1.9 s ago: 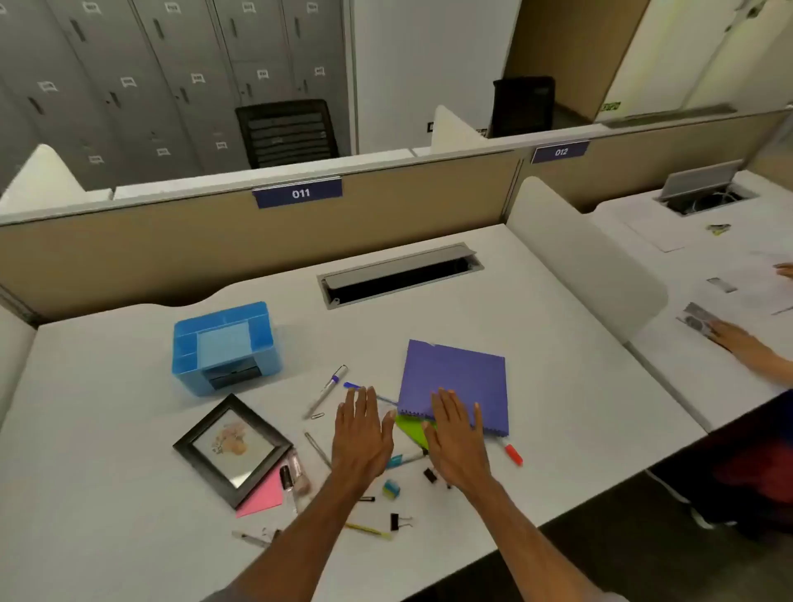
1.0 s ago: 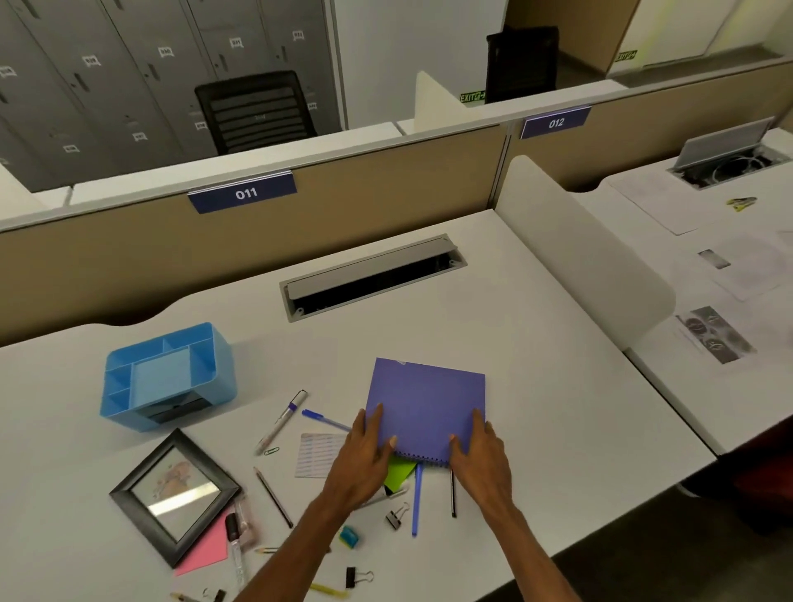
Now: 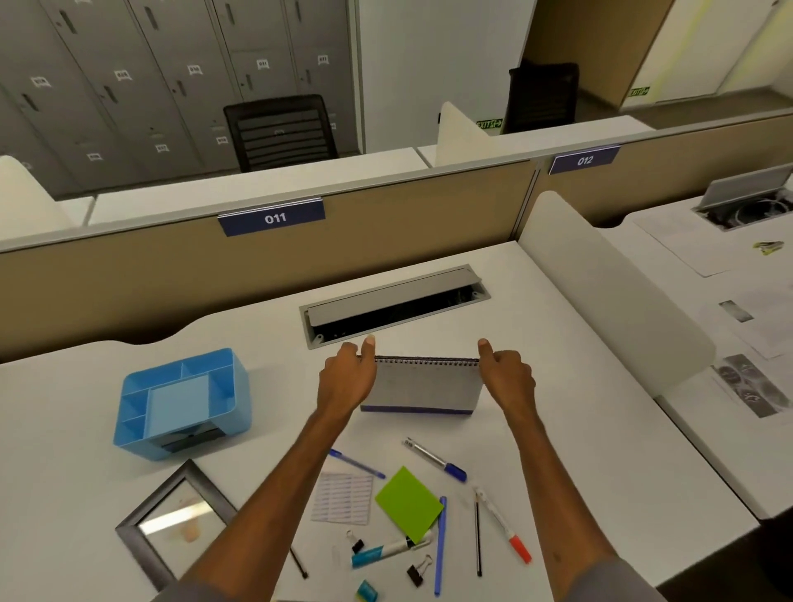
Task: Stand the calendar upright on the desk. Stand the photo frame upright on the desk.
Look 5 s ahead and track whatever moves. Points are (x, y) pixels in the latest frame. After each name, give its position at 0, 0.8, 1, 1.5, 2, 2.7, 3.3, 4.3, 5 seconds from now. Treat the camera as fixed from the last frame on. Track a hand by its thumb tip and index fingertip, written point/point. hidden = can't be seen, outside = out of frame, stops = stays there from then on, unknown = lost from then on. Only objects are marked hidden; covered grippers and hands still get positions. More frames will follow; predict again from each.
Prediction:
purple spiral desk calendar: (421, 385) (422, 384) (422, 382) (428, 361) stops
black photo frame: (181, 526) (181, 526) (181, 526) (181, 526) (181, 526) (181, 526) (202, 518) (204, 518) (206, 507)
left hand: (369, 337)/(359, 347) (374, 395)/(369, 377) (376, 396)/(367, 374) (383, 378)/(373, 354) (374, 385)/(355, 361) (306, 463)/(284, 427) (175, 543)/(126, 526) (158, 501)/(136, 516) (178, 502)/(199, 497)
right hand: (485, 339)/(484, 375) (495, 387)/(481, 376) (495, 385)/(481, 374) (501, 366)/(484, 357) (498, 392)/(498, 383) (383, 438)/(381, 422) (232, 508)/(228, 491) (205, 508)/(207, 499) (190, 581)/(198, 542)

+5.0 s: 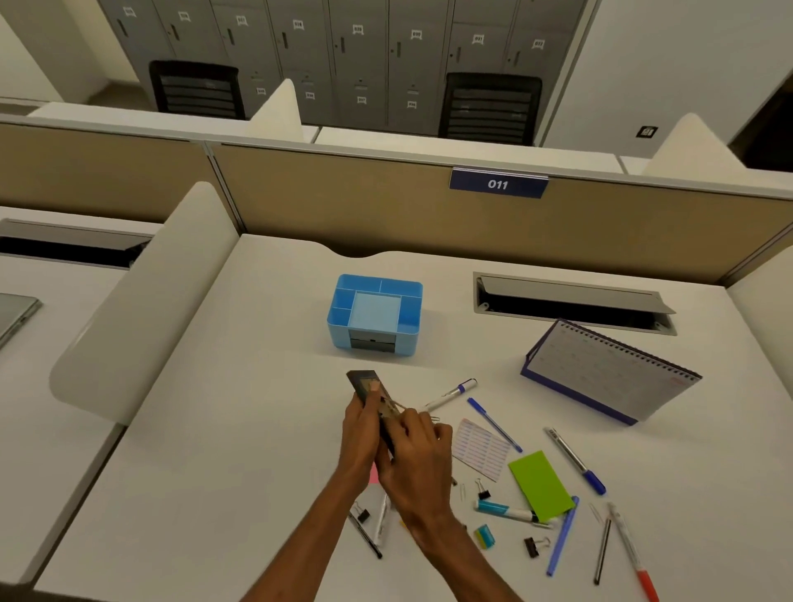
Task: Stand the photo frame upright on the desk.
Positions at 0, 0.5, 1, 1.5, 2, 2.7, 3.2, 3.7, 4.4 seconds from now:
black photo frame: (375, 403) (394, 423) (411, 421) (426, 429) (443, 425) (475, 385) (485, 338) stops
left hand: (378, 387)/(385, 392) (365, 392)/(378, 392) (393, 393)/(400, 387) (417, 400)/(419, 382) (418, 364)/(441, 380) (448, 350)/(462, 361) (447, 301)/(470, 315) (449, 306)/(470, 317) (453, 307)/(472, 316)
right hand: (372, 450)/(385, 425) (405, 470)/(420, 427) (397, 458)/(430, 427) (459, 449)/(456, 435) (493, 425)/(470, 411) (523, 367)/(490, 379) (525, 332)/(510, 335) (526, 335)/(513, 334) (524, 341)/(520, 340)

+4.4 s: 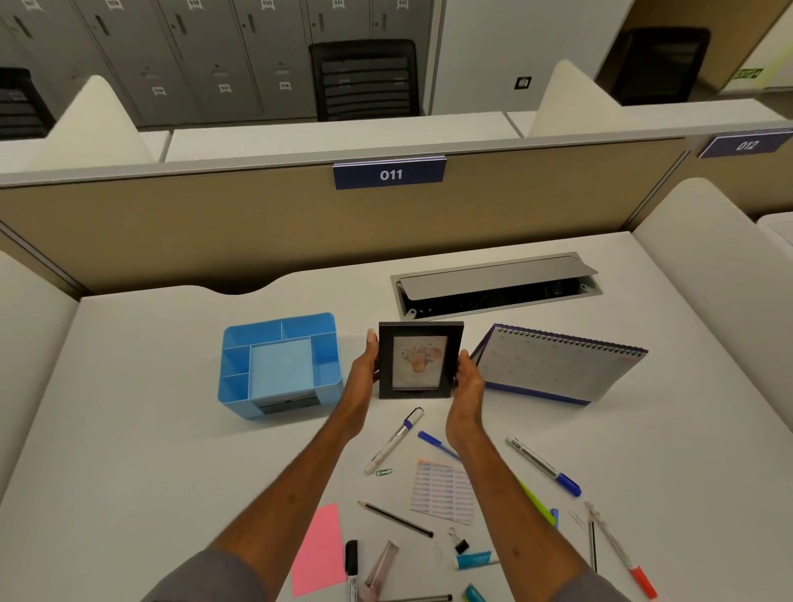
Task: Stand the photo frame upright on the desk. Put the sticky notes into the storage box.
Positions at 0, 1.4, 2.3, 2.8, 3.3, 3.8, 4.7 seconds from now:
green sticky note pad: (539, 506) (539, 506) (535, 522) (534, 520) (431, 506) (342, 469) (295, 322)
left hand: (372, 339)/(398, 341) (406, 557)/(409, 526) (514, 547)/(505, 503) (522, 514)/(519, 499) (415, 485)/(416, 469) (330, 452)/(335, 445) (261, 474)/(268, 465)
right hand: (462, 355)/(457, 351) (460, 574)/(446, 554) (525, 534)/(539, 498) (528, 525)/(534, 519) (455, 517)/(455, 495) (345, 440)/(340, 432) (306, 309)/(304, 306)

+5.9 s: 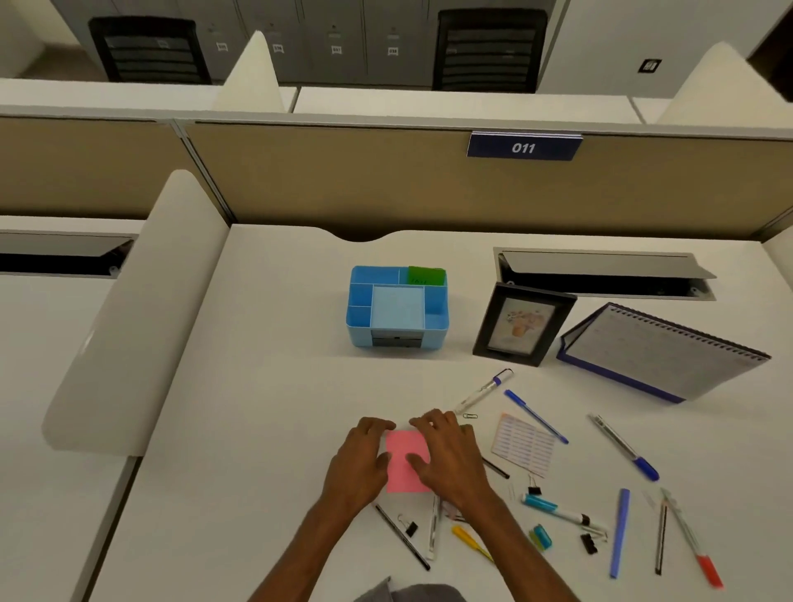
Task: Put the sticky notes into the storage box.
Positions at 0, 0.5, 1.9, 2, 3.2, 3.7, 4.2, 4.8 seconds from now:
pink sticky note pad: (406, 460) (404, 466) (410, 448) (405, 441) (423, 265) (423, 277) stops
left hand: (383, 454)/(391, 425) (402, 489)/(389, 440) (399, 452)/(403, 449) (394, 442)/(407, 437) (389, 406)/(397, 401) (394, 416)/(404, 407) (409, 449)/(422, 434) (498, 471)/(508, 447)
right hand: (408, 454)/(412, 422) (406, 476)/(415, 438) (453, 419)/(437, 415) (455, 415)/(432, 404) (427, 258)/(429, 248) (430, 267)/(428, 258) (494, 350)/(489, 342) (532, 463)/(546, 433)

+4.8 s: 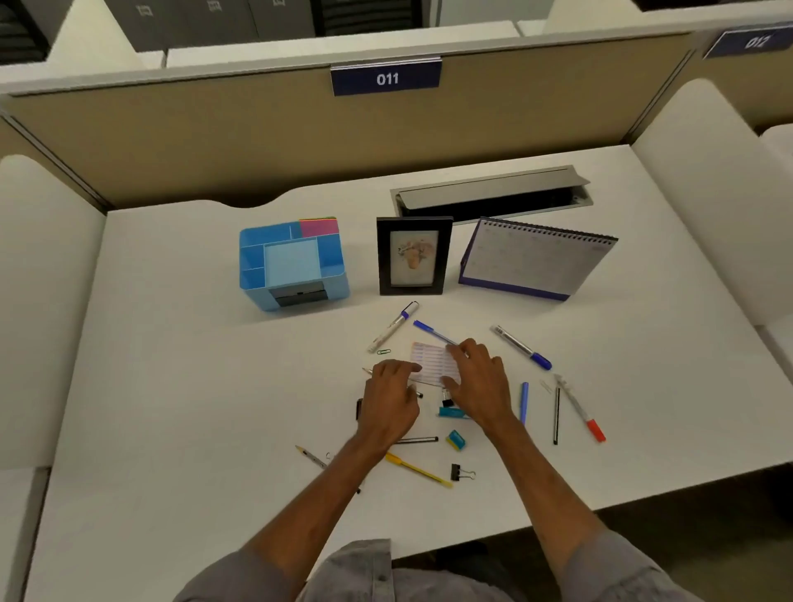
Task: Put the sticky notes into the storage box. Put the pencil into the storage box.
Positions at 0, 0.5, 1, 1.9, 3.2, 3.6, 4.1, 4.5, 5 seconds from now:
green sticky note pad with printed white backing: (432, 365) (437, 374) (436, 366) (404, 354) (319, 224) stops
black and silver pencil: (369, 371) (369, 371) (369, 371) (369, 371) (369, 371) (369, 371) (369, 371) (369, 371) (397, 385)
left hand: (409, 388)/(417, 365) (424, 390)/(426, 358) (424, 376)/(424, 351) (391, 347)/(390, 338) (303, 347)/(309, 342) (307, 355)/(314, 350) (334, 380)/(339, 375) (354, 398)/(357, 381) (368, 384)/(374, 368)
right hand: (441, 375)/(452, 346) (449, 371)/(460, 357) (452, 362)/(457, 354) (456, 336)/(448, 324) (319, 214)/(316, 209) (320, 218)/(322, 211) (378, 309)/(381, 303) (433, 376)/(434, 374) (420, 390)/(419, 384)

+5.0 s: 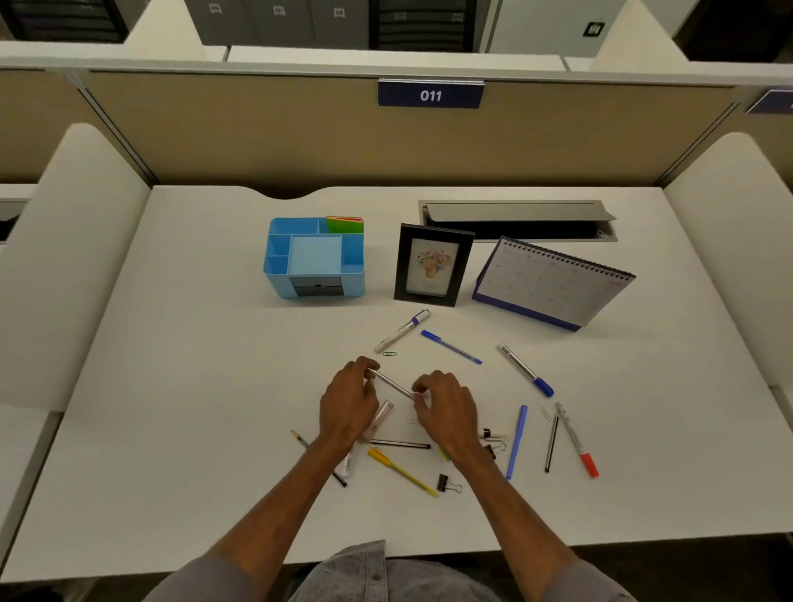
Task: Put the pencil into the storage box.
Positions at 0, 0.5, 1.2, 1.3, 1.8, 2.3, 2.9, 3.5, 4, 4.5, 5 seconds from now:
black and silver pencil: (395, 385) (389, 381) (338, 334) (322, 319) (257, 226) (269, 234) (269, 239) (269, 239) (269, 239) (269, 239) hidden
black and silver pencil: (307, 446) (307, 446) (307, 446) (307, 446) (307, 446) (307, 446) (307, 446) (300, 447) (300, 411) (284, 336) (254, 235)
left hand: (367, 380)/(375, 366) (366, 378)/(372, 366) (329, 314)/(332, 321) (307, 293)/(309, 297) (248, 204)/(247, 204) (267, 228)/(262, 224) (245, 262)/(245, 250) (280, 414)/(289, 397) (284, 392)/(279, 378) (263, 318)/(261, 317) (239, 210)/(241, 209)
right hand: (417, 394)/(416, 388) (401, 385)/(403, 381) (347, 353)/(353, 346) (339, 347)/(345, 340) (342, 361)/(343, 355) (348, 370)/(351, 363) (338, 420)/(336, 419) (303, 454)/(309, 449) (296, 408)/(304, 409) (285, 344)/(287, 330) (306, 330)/(308, 319)

